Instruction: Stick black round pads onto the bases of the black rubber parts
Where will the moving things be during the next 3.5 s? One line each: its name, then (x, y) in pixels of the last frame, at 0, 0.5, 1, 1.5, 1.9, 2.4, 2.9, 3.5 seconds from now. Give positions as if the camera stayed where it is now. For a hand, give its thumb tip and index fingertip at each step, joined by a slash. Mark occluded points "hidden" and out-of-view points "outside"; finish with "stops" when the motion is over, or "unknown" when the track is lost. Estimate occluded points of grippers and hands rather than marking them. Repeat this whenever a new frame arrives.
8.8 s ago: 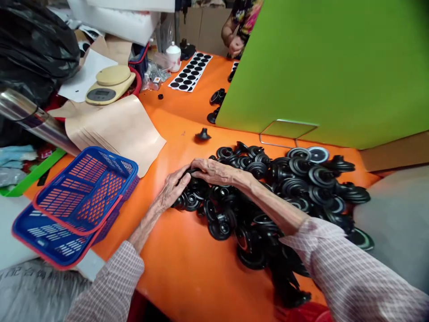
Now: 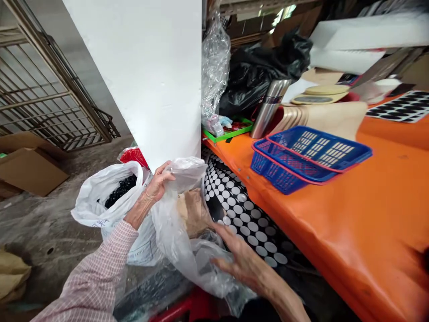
clear plastic bag: (184, 228) (187, 220) (178, 180) (172, 209) (198, 190) (183, 190) (172, 176) (199, 214)
white backing sheet: hidden (197, 181) (184, 161) (183, 176) (204, 163) (194, 164) (177, 151) (198, 187)
left hand: (173, 178)/(173, 167) (182, 149)/(183, 150) (180, 82)/(177, 95) (172, 124)/(164, 139) (183, 119)/(162, 135) (201, 43)/(185, 69) (134, 33)/(127, 53) (145, 105)/(140, 117)
right hand: (214, 248)/(213, 219) (219, 167)/(221, 173) (213, 136)/(215, 145) (209, 153)/(217, 163) (222, 142)/(230, 155) (221, 182)/(225, 169) (231, 213)/(241, 231) (248, 221)/(258, 237)

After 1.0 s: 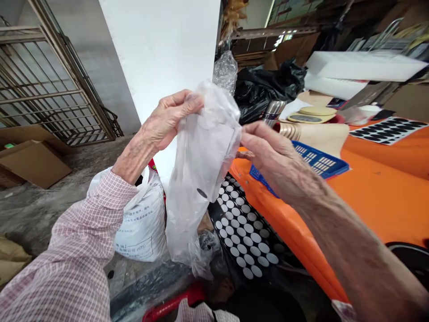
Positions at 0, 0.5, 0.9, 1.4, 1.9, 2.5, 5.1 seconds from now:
clear plastic bag: (199, 174) (194, 195) (213, 183) (199, 184) (192, 172) (209, 205) (208, 228)
white backing sheet: (204, 161) (203, 172) (219, 163) (209, 164) (197, 153) (209, 183) (213, 219)
left hand: (207, 105)/(203, 113) (201, 134)/(191, 144) (204, 130)/(189, 141) (224, 80)/(211, 96) (173, 65)/(166, 78) (166, 113)/(162, 122) (211, 199)/(206, 209)
right hand: (229, 145)/(229, 151) (223, 156)/(229, 164) (233, 149)/(238, 159) (229, 179)/(231, 171) (235, 204)/(242, 220) (248, 211)/(255, 225) (249, 219)/(247, 202)

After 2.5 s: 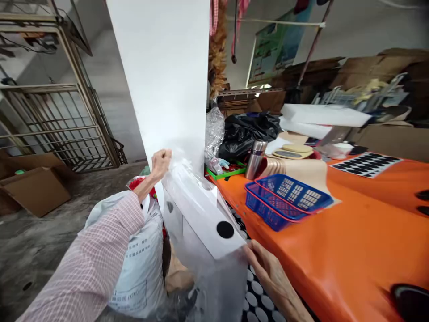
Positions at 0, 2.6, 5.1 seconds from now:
clear plastic bag: (204, 237) (205, 263) outside
white backing sheet: (204, 215) (210, 253) hidden
left hand: (169, 152)/(166, 160) (207, 231)/(203, 242) outside
right hand: (240, 244)/(249, 260) (243, 253)/(240, 235) unknown

